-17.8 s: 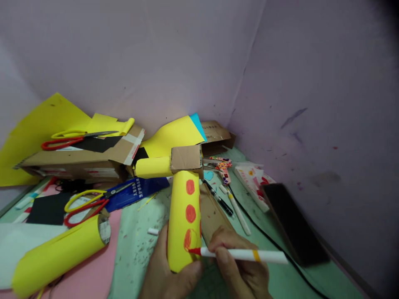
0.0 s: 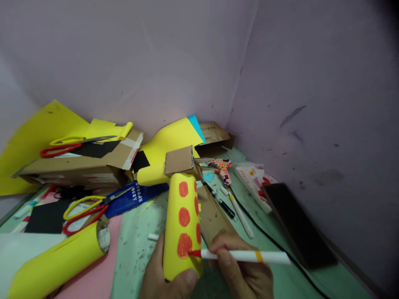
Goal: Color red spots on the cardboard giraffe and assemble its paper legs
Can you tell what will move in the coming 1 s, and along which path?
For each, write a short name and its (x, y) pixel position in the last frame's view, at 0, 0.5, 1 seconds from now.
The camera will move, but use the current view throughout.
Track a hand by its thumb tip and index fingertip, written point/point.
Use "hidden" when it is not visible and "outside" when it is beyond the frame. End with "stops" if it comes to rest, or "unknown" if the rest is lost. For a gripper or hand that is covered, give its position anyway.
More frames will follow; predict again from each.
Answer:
right hand: (221, 247)/(207, 261) (219, 252)/(207, 263) (219, 257)/(208, 266)

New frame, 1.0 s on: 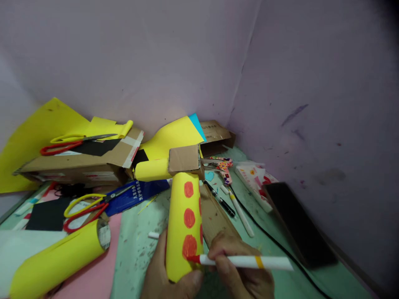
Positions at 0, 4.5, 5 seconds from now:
yellow cardboard giraffe with red spots: (185, 205) hidden (162, 198)
red marker with white barrel: (240, 262) (273, 204) (231, 167)
right hand: (220, 256)/(209, 264) (246, 187)/(242, 177) (216, 186)/(204, 145)

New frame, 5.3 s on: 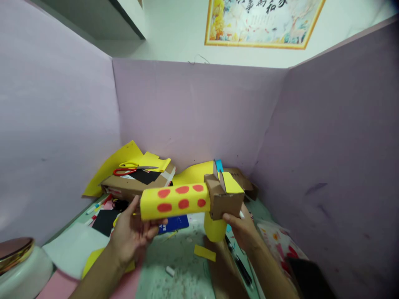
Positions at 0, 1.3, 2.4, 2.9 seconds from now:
yellow cardboard giraffe with red spots: (196, 201) (184, 200) (193, 204) (189, 208)
red marker with white barrel: (241, 215) (219, 226) (241, 218) (227, 218)
left hand: (143, 201)/(160, 208) (171, 199)/(174, 187) (186, 188)/(194, 188) (181, 194)/(189, 195)
right hand: (223, 215)/(226, 193) (193, 232)/(217, 206) (225, 209)/(230, 198) (217, 216)/(214, 205)

